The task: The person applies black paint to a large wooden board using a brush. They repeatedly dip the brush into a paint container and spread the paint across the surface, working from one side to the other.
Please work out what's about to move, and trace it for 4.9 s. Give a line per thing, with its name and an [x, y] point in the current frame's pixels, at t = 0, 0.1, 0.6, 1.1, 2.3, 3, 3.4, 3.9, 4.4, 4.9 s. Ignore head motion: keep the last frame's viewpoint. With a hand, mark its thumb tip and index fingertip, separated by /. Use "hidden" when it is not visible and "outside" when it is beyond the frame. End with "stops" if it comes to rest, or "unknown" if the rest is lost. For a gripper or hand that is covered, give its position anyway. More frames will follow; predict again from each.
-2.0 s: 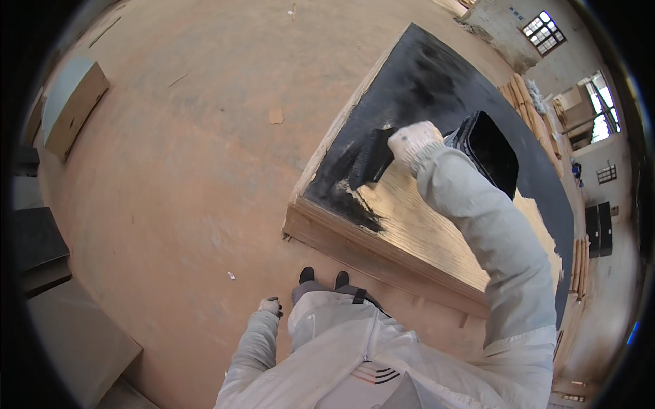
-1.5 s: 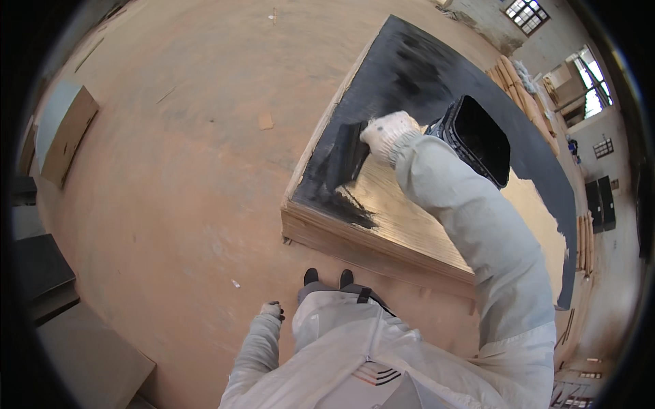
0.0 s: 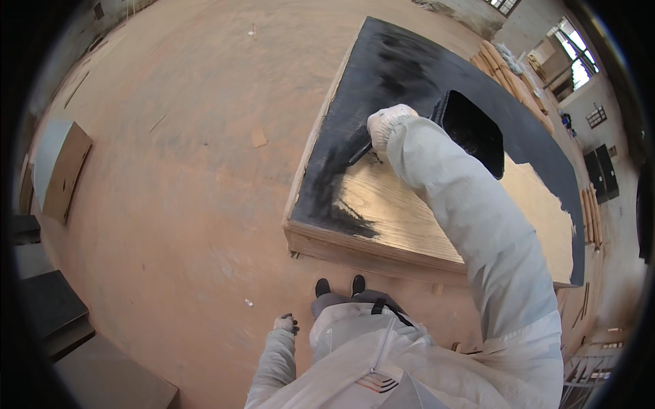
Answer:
wide black paint brush: [360, 153] [358, 153] [409, 162] [558, 220] [559, 268] [584, 240] [584, 210] [562, 204] [566, 204] [569, 208]
square bucket of black paint: [471, 133] [471, 133] [471, 133] [471, 149] [533, 183] [557, 205] [562, 213] stops
left hand: [291, 316]/[292, 313] [290, 315]/[291, 311] [391, 267]/[394, 252] [420, 123]/[423, 133] [518, 159]/[514, 165] [553, 192]/[547, 194] [558, 202]/[552, 201] [563, 211]/[553, 204] [546, 210]/[535, 199] [486, 232]/[487, 220]
right hand: [386, 144]/[380, 137] [381, 139]/[376, 133] [435, 194]/[439, 165] [549, 250]/[557, 238] [548, 293]/[555, 282] [576, 265]/[585, 255] [587, 227]/[587, 220] [570, 216]/[567, 213] [575, 213]/[572, 208] [578, 214]/[575, 206]

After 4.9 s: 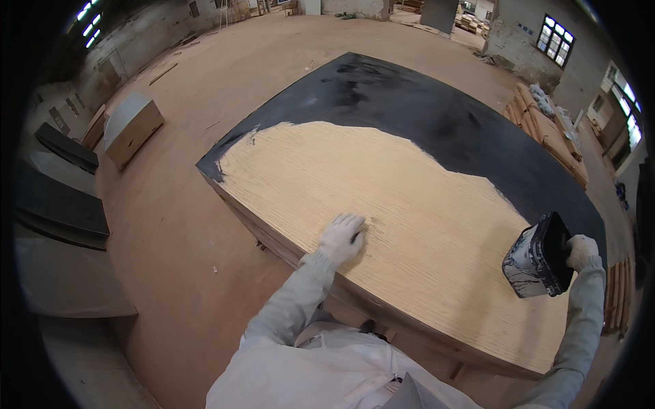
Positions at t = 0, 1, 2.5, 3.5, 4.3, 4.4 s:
wide black paint brush: [558, 248] [402, 204] [392, 148] [297, 134] [248, 159] [246, 162]
left hand: [360, 234]/[363, 220] [230, 295]/[227, 285] [270, 219]/[271, 206] [254, 238]/[261, 229] [218, 305]/[219, 308] [218, 303]/[219, 306]
right hand: [573, 260]/[569, 247] [417, 199]/[417, 185] [402, 161]/[403, 161] [306, 141]/[312, 141] [268, 150]/[277, 145] [264, 161]/[273, 155]

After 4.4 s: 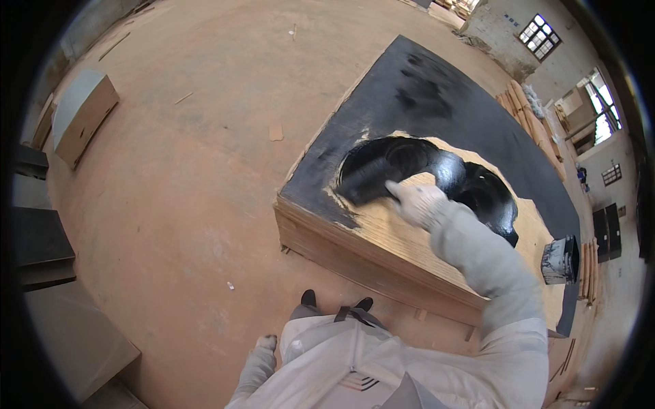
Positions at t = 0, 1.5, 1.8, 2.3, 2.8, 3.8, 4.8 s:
wide black paint brush: [366, 184] [445, 219] [457, 167] [456, 150] [490, 178] [515, 206] [532, 216]
left hand: [275, 332]/[274, 333] [271, 317]/[273, 318] [288, 320]/[288, 321] [307, 302]/[310, 302] [305, 305]/[305, 306] [307, 299]/[307, 301] [309, 312]/[309, 313]
right hand: [416, 195]/[411, 182] [471, 232]/[467, 225] [471, 176]/[467, 174] [466, 172]/[463, 170] [500, 190]/[497, 191] [519, 228]/[518, 224] [542, 226]/[542, 219]

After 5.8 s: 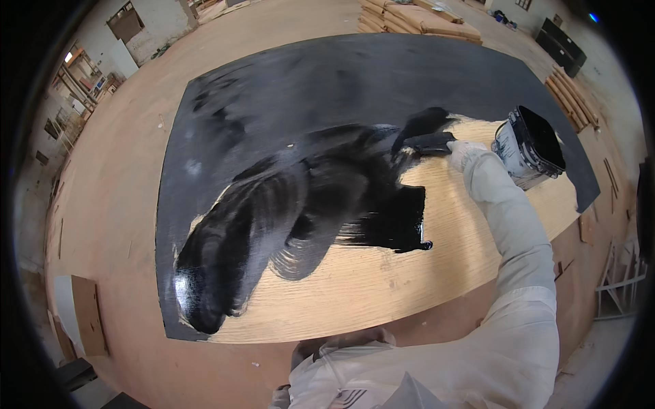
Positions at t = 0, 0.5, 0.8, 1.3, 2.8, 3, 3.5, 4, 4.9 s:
wide black paint brush: [430, 144] [449, 148] [436, 174] [415, 223] [396, 241] [360, 270] [316, 263] [309, 274] [285, 160]
left hand: [283, 379]/[285, 378] [272, 375]/[274, 375] [275, 374]/[277, 373] [274, 370]/[275, 369] [255, 356]/[256, 355] [260, 363]/[262, 363] [256, 360]/[258, 360] [271, 370]/[273, 369] [284, 381]/[287, 381]
right hand: [452, 162]/[448, 150] [458, 159]/[455, 147] [458, 183]/[456, 171] [442, 235]/[443, 220] [411, 264]/[413, 249] [387, 293]/[390, 270] [349, 279]/[347, 253] [338, 287]/[331, 263] [306, 167]/[299, 149]

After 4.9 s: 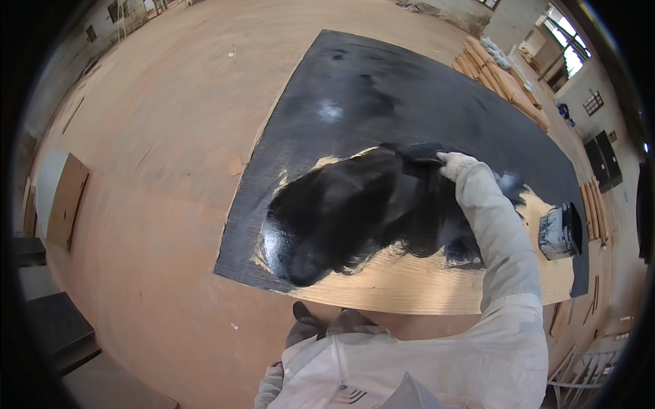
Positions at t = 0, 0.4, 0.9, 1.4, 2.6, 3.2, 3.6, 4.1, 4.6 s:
wide black paint brush: [422, 154] [357, 162] [301, 180] [292, 212] [344, 245] [314, 269] [325, 270] [276, 244] [342, 276]
left hand: [281, 356]/[284, 358] [266, 345]/[269, 346] [272, 350]/[274, 351] [263, 348]/[266, 347] [358, 389]/[358, 390] [335, 387]/[336, 384] [352, 389]/[353, 387] [348, 392]/[348, 389] [357, 394]/[358, 391]
right hand: [441, 170]/[435, 152] [379, 171]/[373, 158] [331, 193]/[325, 174] [332, 209]/[315, 194] [377, 214]/[350, 225] [329, 235]/[314, 254] [329, 232]/[319, 252] [291, 218]/[272, 226] [345, 239]/[328, 257]

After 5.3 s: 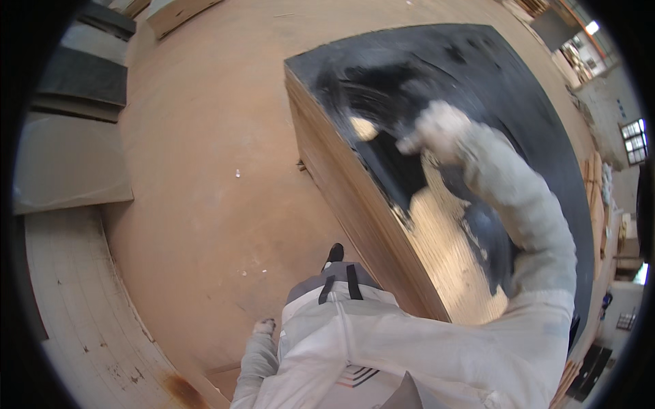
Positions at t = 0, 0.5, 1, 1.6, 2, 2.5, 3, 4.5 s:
wide black paint brush: [394, 167] [449, 254] [415, 215] [415, 168] [422, 182] [411, 173] [417, 136] [378, 163]
left hand: [270, 321]/[271, 321] [299, 340]/[302, 339] [281, 333]/[283, 332] [289, 328]/[291, 328] [301, 339]/[304, 340] [275, 307]/[277, 306] [285, 227]/[288, 220] [349, 163]/[351, 144]
right hand: [410, 148]/[407, 142] [484, 240]/[463, 241] [443, 204]/[435, 201] [445, 148]/[425, 145] [444, 157]/[430, 157] [427, 154]/[419, 150] [456, 146]/[435, 127] [382, 330]/[380, 318]

